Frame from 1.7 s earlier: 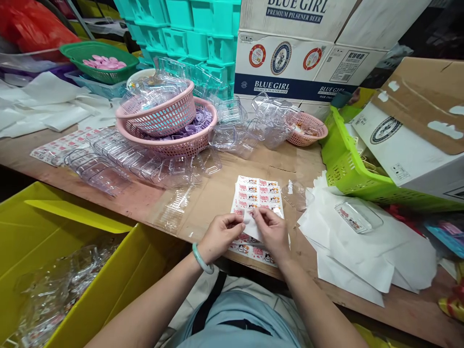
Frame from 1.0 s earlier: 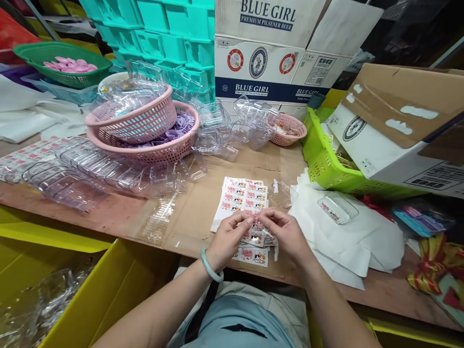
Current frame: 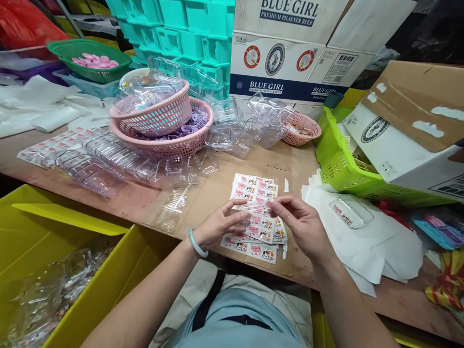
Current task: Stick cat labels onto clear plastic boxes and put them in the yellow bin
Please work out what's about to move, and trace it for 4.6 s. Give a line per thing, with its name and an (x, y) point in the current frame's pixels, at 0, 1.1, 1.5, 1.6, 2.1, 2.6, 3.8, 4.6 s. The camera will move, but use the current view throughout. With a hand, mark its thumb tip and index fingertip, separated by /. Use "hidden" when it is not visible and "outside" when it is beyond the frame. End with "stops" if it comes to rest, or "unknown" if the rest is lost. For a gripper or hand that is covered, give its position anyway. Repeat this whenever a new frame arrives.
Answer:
cat label sheet: (252, 213) (252, 213) (252, 213) (252, 213) (252, 213) (255, 211) (244, 203) (247, 222)
clear plastic box: (255, 209) (251, 217) (249, 216) (249, 216) (264, 215) (326, 213) (329, 220) (329, 220)
cat label sticker: (259, 205) (251, 211) (250, 209) (250, 209) (266, 215) (325, 220) hidden (329, 227)
cat label sticker: hidden hidden hidden hidden hidden hidden (231, 192) (239, 210)
left hand: (247, 212)/(246, 203) (247, 210)/(250, 203) (246, 210)/(250, 203) (248, 211)/(251, 204) (259, 217)/(254, 206) (242, 203)/(232, 195) (235, 205)/(234, 202) (239, 222)/(235, 234)
right hand: (274, 204)/(272, 207) (256, 212)/(260, 221) (255, 211)/(259, 219) (254, 212)/(258, 220) (269, 212)/(285, 187) (321, 220)/(338, 205) (294, 179)/(306, 163) (243, 215)/(236, 212)

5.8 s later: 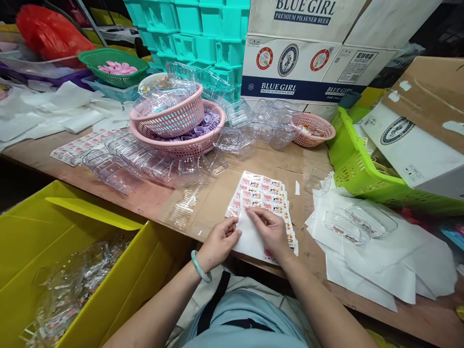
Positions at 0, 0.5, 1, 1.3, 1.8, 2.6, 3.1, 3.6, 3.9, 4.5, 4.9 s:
cat label sheet: (258, 227) (258, 216) (258, 216) (258, 216) (258, 216) (258, 216) (258, 216) (258, 216) (258, 216) (262, 219) (257, 220)
clear plastic box: (314, 180) (314, 180) (314, 180) (314, 180) (321, 182) (268, 205) (261, 217) (259, 217) (260, 216) (343, 198) (328, 189)
cat label sticker: (252, 210) (255, 217) (309, 209) (272, 219) (346, 173) (271, 199) (262, 212) (260, 212) (261, 213) (341, 201) (326, 191)
left hand: (244, 230)/(245, 225) (250, 212)/(256, 214) (261, 211)/(264, 209) (264, 213)/(265, 215) (268, 221)/(271, 209) (254, 212)/(256, 203) (251, 210)/(256, 205) (251, 210)/(256, 205) (260, 218)/(258, 205) (254, 202)/(247, 190) (246, 201)/(237, 199)
right hand: (253, 212)/(249, 210) (253, 230)/(262, 204) (278, 217)/(295, 205) (268, 227)/(279, 204) (314, 175)/(349, 161) (279, 207)/(281, 203) (265, 215)/(270, 223) (262, 214)/(268, 223) (266, 215)/(272, 220) (337, 204)/(346, 187) (314, 186)/(322, 171)

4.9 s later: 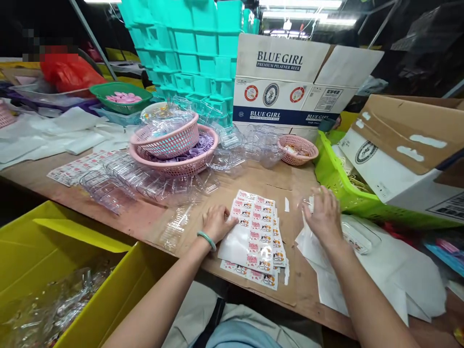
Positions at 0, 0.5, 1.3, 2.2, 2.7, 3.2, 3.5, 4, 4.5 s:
clear plastic box: hidden (219, 158) (285, 204) (283, 217) (283, 217) (283, 217) (283, 217) (283, 217) (292, 216)
cat label sticker: hidden hidden hidden (233, 221) (237, 217) (240, 213) (243, 213) (298, 212) (318, 194)
left hand: (237, 218)/(229, 217) (225, 192)/(225, 193) (284, 229)/(280, 197) (230, 225)/(234, 228) (231, 235)/(233, 229) (229, 236)/(231, 227) (227, 226)/(234, 222) (261, 242)/(261, 225) (288, 223)/(287, 205)
right hand: (300, 202)/(305, 188) (229, 157)/(229, 151) (283, 187)/(288, 178) (229, 229)/(224, 217) (237, 216)/(234, 213) (244, 206)/(242, 208) (245, 225)/(240, 216) (293, 221)/(292, 209) (308, 200)/(315, 187)

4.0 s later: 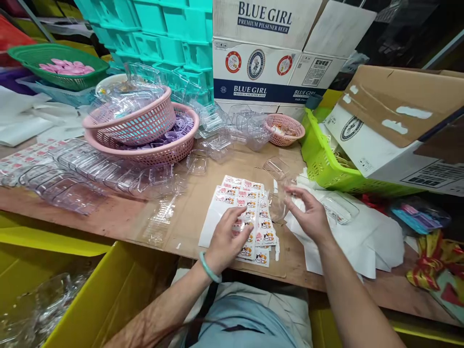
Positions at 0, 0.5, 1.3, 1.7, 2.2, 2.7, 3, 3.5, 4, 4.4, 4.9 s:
clear plastic box: (278, 205) (283, 198) (284, 193) (277, 193) (234, 222) (230, 220) (231, 220) (251, 220) (277, 236) (277, 240) (348, 201)
cat label sticker: (289, 193) (308, 173) (317, 182) (294, 183) (237, 216) (232, 216) (232, 216) (252, 219) (278, 238) (278, 243) (348, 203)
left hand: (252, 227)/(252, 210) (278, 205)/(277, 187) (292, 209)/(292, 191) (281, 199)/(277, 182) (231, 212)/(238, 205) (230, 211)/(239, 206) (233, 215)/(239, 206) (246, 217)/(245, 205) (267, 234)/(266, 220) (270, 238)/(269, 227) (237, 211)/(228, 193)
right hand: (284, 203)/(283, 191) (298, 181)/(305, 167) (318, 185)/(317, 183) (296, 187)/(295, 183) (245, 214)/(249, 223) (237, 217)/(245, 228) (237, 216)/(245, 229) (256, 217)/(275, 189) (300, 221)/(289, 218) (291, 234)/(282, 227) (337, 206)/(359, 200)

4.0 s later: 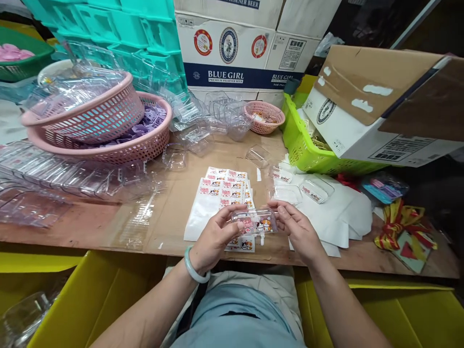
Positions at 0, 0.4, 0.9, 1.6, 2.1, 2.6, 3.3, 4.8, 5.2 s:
cat label sheet: (215, 210) (215, 210) (220, 213) (224, 225) (224, 226) (220, 232) (227, 227) (214, 212) (214, 212)
clear plastic box: (255, 222) (256, 226) (324, 182) (315, 182) stops
clear plastic box: (258, 157) (258, 157) (258, 157) (258, 157) (258, 157) (258, 157) (258, 157) (230, 172) (221, 194)
cat label sticker: (256, 224) (257, 229) (324, 184) (315, 181) stops
cat label sticker: (211, 191) (211, 191) (208, 191) (207, 199) (207, 197) (211, 195) (211, 196) (230, 165) (217, 185)
left hand: (246, 222)/(246, 208) (250, 226)/(250, 215) (219, 203)/(209, 186) (210, 206)/(216, 208) (211, 205)/(221, 203) (210, 204)/(220, 202) (211, 208)/(220, 200) (204, 185)/(204, 167) (203, 201)/(207, 195)
right hand: (279, 206)/(269, 204) (271, 219)/(264, 214) (314, 188)/(334, 180) (208, 203)/(203, 193) (216, 197)/(210, 195) (216, 195)/(213, 196) (213, 199)/(213, 197) (234, 187)/(229, 157) (224, 183)/(226, 185)

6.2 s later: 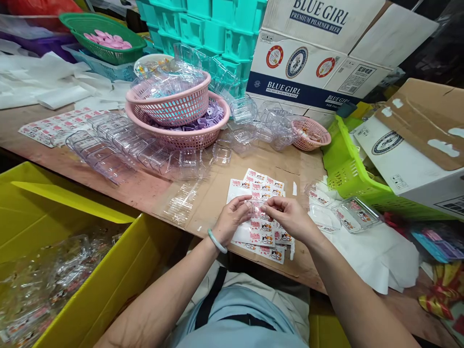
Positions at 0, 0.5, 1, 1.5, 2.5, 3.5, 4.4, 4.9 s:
cat label sheet: (251, 214) (251, 214) (251, 214) (251, 215) (253, 228) (259, 213) (260, 209) (260, 209)
clear plastic box: (257, 209) (272, 210) (319, 229) (351, 188) stops
clear plastic box: hidden hidden hidden hidden (285, 171) (285, 171) (275, 157) (274, 192)
cat label sticker: (258, 206) (267, 210) (293, 230) (333, 200) stops
cat label sticker: (241, 184) (241, 184) (241, 184) (244, 183) (245, 199) (258, 198) (274, 157) (297, 180)
left hand: (252, 203)/(252, 197) (260, 206)/(252, 199) (285, 225)/(282, 209) (240, 197)/(235, 183) (247, 208)/(257, 197) (260, 197)/(263, 197) (267, 205)/(267, 192) (255, 198)/(255, 189)
right hand: (260, 206)/(265, 215) (285, 202)/(299, 189) (315, 230)/(307, 211) (271, 174)/(266, 169) (246, 198)/(243, 189) (262, 206)/(262, 189) (269, 172)/(271, 147) (297, 180)/(297, 177)

